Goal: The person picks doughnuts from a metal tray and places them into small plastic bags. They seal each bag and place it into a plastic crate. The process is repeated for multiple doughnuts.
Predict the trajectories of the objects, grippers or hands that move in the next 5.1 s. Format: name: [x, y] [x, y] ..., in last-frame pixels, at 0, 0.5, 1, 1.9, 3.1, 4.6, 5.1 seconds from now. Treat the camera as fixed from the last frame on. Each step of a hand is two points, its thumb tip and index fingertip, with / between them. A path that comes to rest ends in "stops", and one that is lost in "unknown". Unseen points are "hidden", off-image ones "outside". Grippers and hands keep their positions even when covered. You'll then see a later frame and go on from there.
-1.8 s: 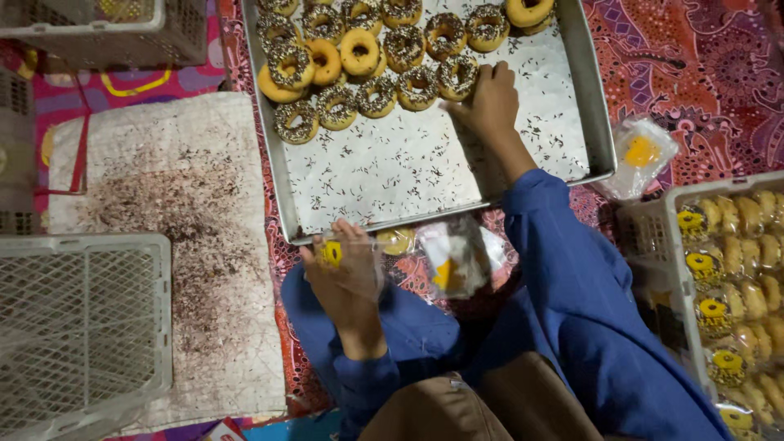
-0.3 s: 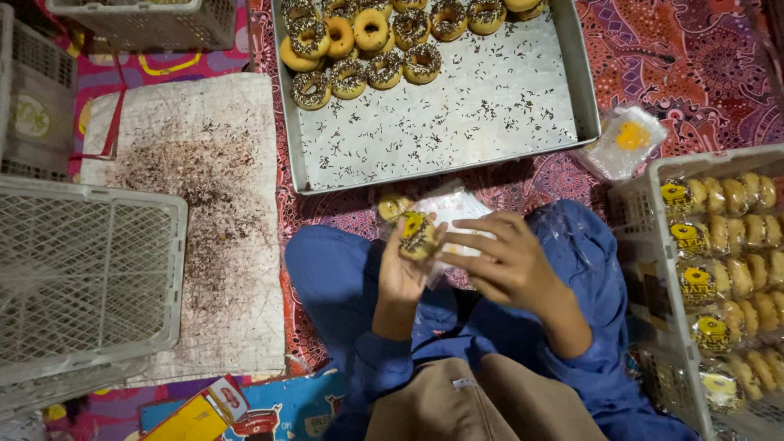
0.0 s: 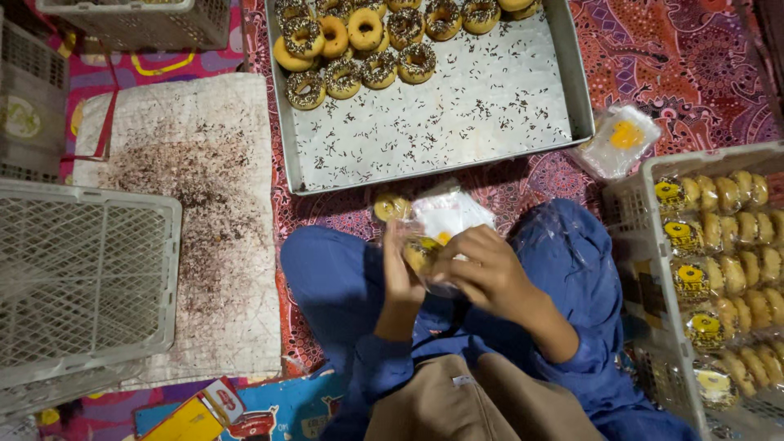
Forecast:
sprinkled doughnut: [423, 256] [451, 301] [393, 260] [377, 252] [390, 200] stops
sprinkled doughnut: [416, 64] [416, 64] [416, 64] [416, 64] [416, 64] [350, 221] [423, 280]
clear plastic bag with yellow logo: [424, 257] [450, 299] [396, 255] [380, 252] [390, 202] stops
clear plastic bag with yellow logo: hidden hidden hidden hidden [456, 222] [349, 222] [423, 280]
left hand: [389, 228]/[412, 214] [438, 279]/[433, 287] [373, 248]/[385, 237] [342, 237]/[349, 243] [462, 241]/[467, 228] [338, 220]/[344, 185] [403, 258]/[406, 241]
right hand: [444, 277]/[434, 265] [448, 284]/[427, 256] [534, 202]/[540, 190] [399, 226]/[397, 232] [463, 250]/[457, 230] [394, 259]/[386, 219] [426, 276]/[418, 261]

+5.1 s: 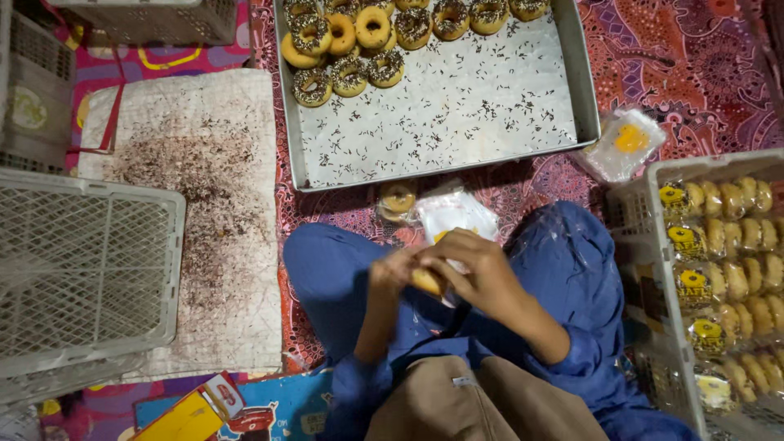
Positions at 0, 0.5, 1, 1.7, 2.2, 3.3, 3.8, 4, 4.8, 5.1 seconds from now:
sprinkled doughnut: [397, 197] [397, 197] [397, 197] [397, 197] [397, 197] [397, 197] [413, 199] [405, 203] [624, 297] outside
sprinkled doughnut: [428, 278] [446, 314] [393, 249] [411, 278] [412, 304] [407, 259] [461, 246] [467, 244] [599, 313] outside
clear plastic bag with yellow logo: [397, 200] [397, 200] [397, 200] [397, 200] [397, 200] [397, 200] [413, 202] [405, 205] [623, 296] outside
clear plastic bag with yellow logo: [429, 277] [448, 312] [390, 247] [410, 269] [412, 291] [407, 257] [461, 247] [466, 245] [596, 313] outside
left hand: [410, 255]/[413, 238] [435, 285]/[431, 289] [366, 250]/[361, 219] [379, 239]/[390, 246] [384, 240]/[392, 244] [380, 248]/[377, 246] [405, 217]/[406, 195] [407, 217]/[393, 201] [579, 309]/[596, 307] [482, 248]/[472, 203]
right hand: [432, 273]/[425, 257] [450, 288]/[432, 263] [529, 219]/[539, 184] [412, 274]/[404, 227] [433, 265]/[409, 270] [415, 260]/[419, 241] [459, 251]/[460, 236] [468, 252]/[473, 227] [596, 319]/[642, 280] [778, 304]/outside

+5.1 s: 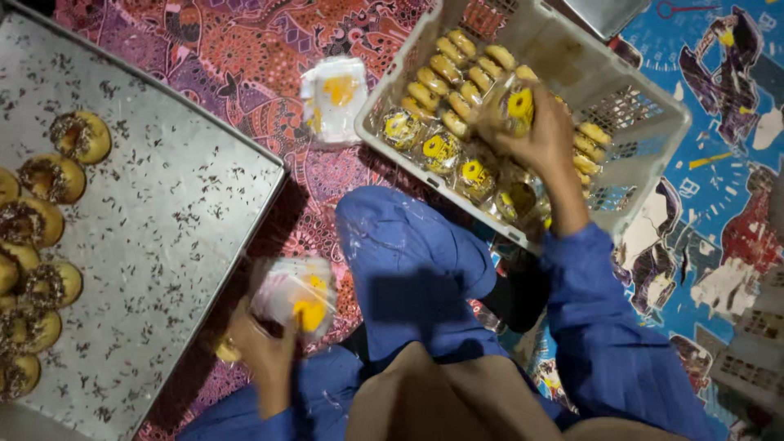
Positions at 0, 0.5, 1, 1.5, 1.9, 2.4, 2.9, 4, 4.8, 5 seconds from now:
sprinkled doughnut: [518, 107] [430, 81] [409, 79] stops
sprinkled doughnut: [51, 283] [51, 283] [51, 283] [51, 283] [51, 283] [51, 283] [51, 283] [224, 381] [303, 407] [225, 433]
bagged doughnut: [229, 348] [251, 333] [385, 283] [457, 109] [445, 98] stops
clear plastic bag with yellow logo: [518, 107] [429, 80] [408, 77] stops
clear plastic bag with yellow logo: hidden hidden hidden hidden [278, 308] [272, 325] [232, 366] outside outside outside
left hand: [300, 313]/[249, 296] [272, 334]/[242, 328] [369, 283]/[362, 249] [277, 358]/[282, 343] [295, 320]/[271, 316] [261, 321]/[241, 322] [229, 412]/[209, 375] outside/[124, 424] [263, 437]/[253, 440] outside
right hand: [486, 143]/[513, 90] [427, 107]/[442, 43] [383, 294]/[372, 244] [455, 120]/[474, 65] [294, 282]/[288, 273] [288, 307]/[284, 305] [280, 369]/[250, 340] [221, 429]/[190, 397] [249, 401]/[237, 392] outside

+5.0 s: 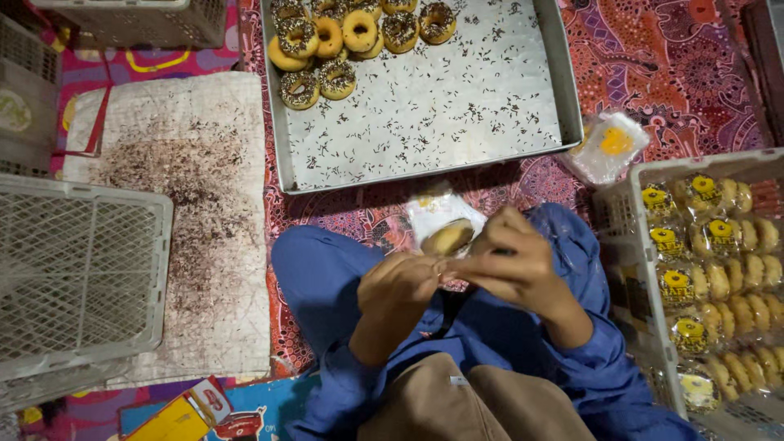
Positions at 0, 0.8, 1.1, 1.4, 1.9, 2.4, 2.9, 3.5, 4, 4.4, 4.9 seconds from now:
sprinkled doughnut: [448, 239] [338, 236] [351, 244] [378, 205] [381, 199] stops
sprinkled doughnut: [337, 80] [337, 80] [337, 80] [337, 80] [337, 80] [337, 80] [337, 80] [345, 67] [385, 212] [407, 207] [456, 226]
clear plastic bag with yellow logo: [448, 243] [340, 241] [350, 246] [378, 206] stops
clear plastic bag with yellow logo: hidden hidden [439, 246] [432, 226] [438, 223] [449, 243] [472, 192] [264, 198] [364, 194] [404, 203] [460, 227]
left hand: [444, 272]/[443, 267] [328, 260]/[322, 265] [339, 256]/[336, 262] [369, 207]/[367, 210] [408, 202]/[407, 191] [442, 225]/[459, 227] [416, 231]/[424, 196] [229, 200]/[238, 193] [333, 190]/[339, 168] [385, 210]/[374, 185] [462, 254]/[460, 249]
right hand: [458, 277]/[454, 259] [369, 251]/[373, 261] [413, 239]/[423, 243] [434, 195]/[441, 187] [458, 220]/[454, 215] [460, 257]/[465, 240] [425, 224]/[431, 185] [333, 81]/[358, 45] [394, 228]/[403, 188] [423, 218]/[426, 206] [487, 241]/[479, 236]

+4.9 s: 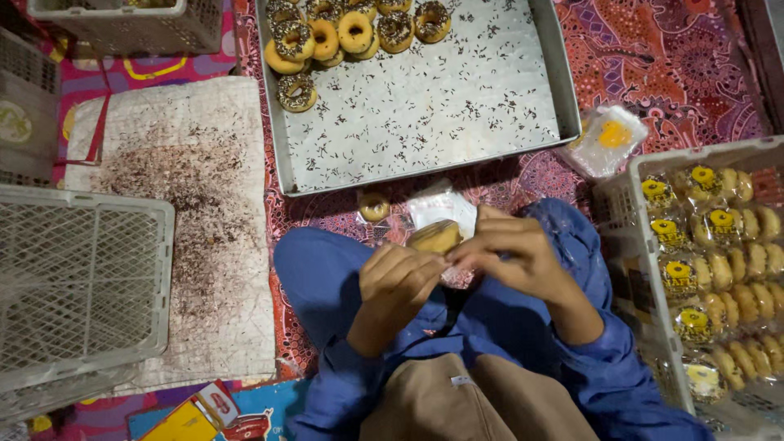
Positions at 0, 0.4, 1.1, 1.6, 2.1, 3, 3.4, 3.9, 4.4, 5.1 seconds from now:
sprinkled doughnut: [435, 239] [409, 258] [353, 270] [375, 212] stops
sprinkled doughnut: [296, 92] [296, 92] [296, 92] [296, 92] [296, 92] [351, 206] [332, 215] [462, 288] [424, 262] [354, 272]
clear plastic bag with yellow logo: [435, 243] [408, 258] [354, 272] [375, 213] stops
clear plastic bag with yellow logo: hidden hidden hidden [431, 242] [469, 207] [294, 213] [322, 217] [463, 283] [424, 264] [355, 275]
left hand: [442, 266]/[439, 262] [399, 270]/[394, 268] [329, 272]/[325, 275] [375, 208]/[364, 206] [425, 257]/[409, 218] [261, 220]/[269, 206] [323, 215]/[320, 186] [428, 266]/[423, 261] [417, 289]/[416, 287] [336, 274]/[331, 280]
right hand: [464, 254]/[456, 249] [495, 238]/[493, 221] [377, 268]/[378, 277] [430, 235]/[431, 224] [425, 244]/[429, 202] [362, 220]/[362, 178] [363, 235]/[353, 205] [460, 251]/[447, 226] [472, 253]/[463, 238] [377, 277]/[377, 288]

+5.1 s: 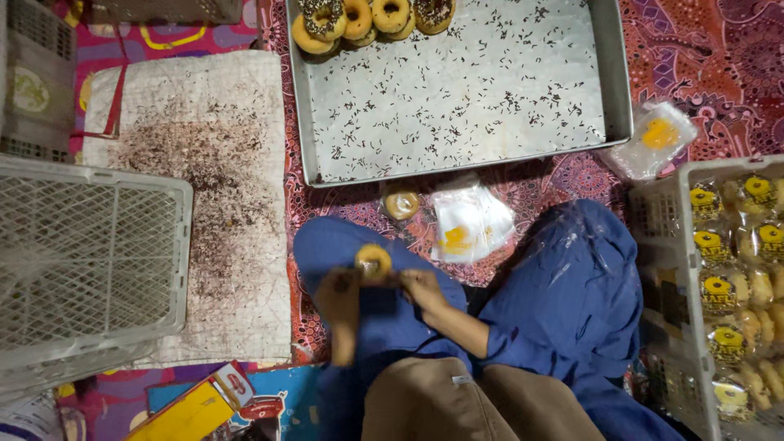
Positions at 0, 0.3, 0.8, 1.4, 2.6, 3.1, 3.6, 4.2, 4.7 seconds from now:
sprinkled doughnut: [372, 261] [394, 211] [398, 206] [398, 206] [398, 206] [398, 206] [398, 206] [398, 206] [409, 212]
sprinkled doughnut: [325, 18] [325, 18] [325, 18] [325, 18] [425, 256] [467, 268] [414, 299] [363, 272] [473, 254]
clear plastic bag with yellow logo: [374, 265] [394, 215] [398, 208] [398, 208] [398, 208] [398, 208] [398, 208] [398, 208] [410, 215]
clear plastic bag with yellow logo: hidden hidden [459, 221] [277, 213] [425, 256] [471, 276] [417, 298] [363, 271] [474, 253]
left hand: [355, 264]/[349, 269] [372, 219]/[368, 226] [457, 218]/[443, 199] [247, 204]/[254, 198] [386, 237]/[381, 219] [464, 301]/[462, 299] [394, 274]/[395, 273] [343, 282]/[342, 286] [404, 225]/[409, 200]
right hand: [396, 268]/[395, 279] [447, 231]/[455, 219] [468, 245]/[462, 237] [329, 113]/[329, 90] [435, 281]/[426, 268] [481, 308]/[474, 293] [544, 226]/[552, 211] [384, 271]/[386, 277] [485, 241]/[477, 227]

